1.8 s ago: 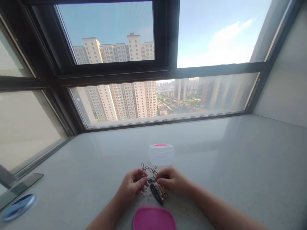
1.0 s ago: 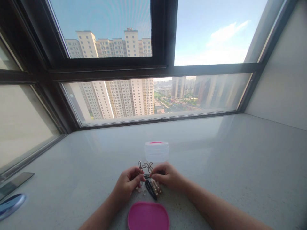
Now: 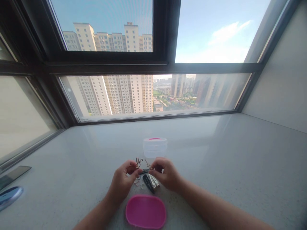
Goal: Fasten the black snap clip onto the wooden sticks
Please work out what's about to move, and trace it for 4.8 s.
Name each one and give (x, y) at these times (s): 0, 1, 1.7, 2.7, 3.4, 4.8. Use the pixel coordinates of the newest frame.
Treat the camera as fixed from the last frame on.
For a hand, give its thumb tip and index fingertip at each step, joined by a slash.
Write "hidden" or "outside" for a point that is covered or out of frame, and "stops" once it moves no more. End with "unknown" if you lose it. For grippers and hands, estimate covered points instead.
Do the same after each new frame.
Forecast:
dark wire bow hair clip: (139, 163) (145, 165) (145, 161) (155, 150) hidden hidden
dark wire bow hair clip: (148, 165) (149, 166) (147, 163) (158, 150) hidden hidden
beige wooden stick clip: (153, 182) (153, 182) (153, 182) (153, 182) hidden (143, 169)
beige wooden stick clip: (156, 181) (156, 181) (156, 181) (156, 181) hidden (148, 163)
left hand: (141, 170)/(137, 170) (145, 173)/(148, 166) (143, 169)/(147, 164) (139, 165)/(139, 157) (144, 176)/(145, 173) (141, 168)/(140, 168)
right hand: (150, 172)/(153, 172) (144, 175)/(143, 180) (145, 172)/(147, 179) (157, 154)/(156, 157) (151, 188)/(156, 171) (149, 164)/(149, 163)

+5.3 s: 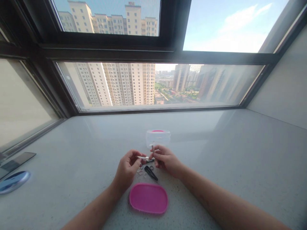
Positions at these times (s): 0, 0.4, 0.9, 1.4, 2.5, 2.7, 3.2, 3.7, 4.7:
beige wooden stick clip: (142, 158) (138, 160) (138, 162) (137, 156) (139, 161) (139, 159) (138, 158) (142, 157) (141, 156)
left hand: (142, 158)/(142, 157) (140, 155)/(139, 152) (141, 153)/(139, 151) (143, 156)/(141, 152) (139, 155)/(144, 153) (140, 155)/(144, 151) (140, 163)/(144, 151) (144, 161)/(141, 157) (141, 160)/(147, 157)
right hand: (154, 154)/(152, 151) (154, 157)/(151, 155) (153, 166)/(152, 159) (155, 155)/(150, 159) (152, 163)/(147, 159) (153, 164)/(147, 160) (153, 165)/(148, 161) (155, 159)/(149, 160) (155, 162)/(150, 163)

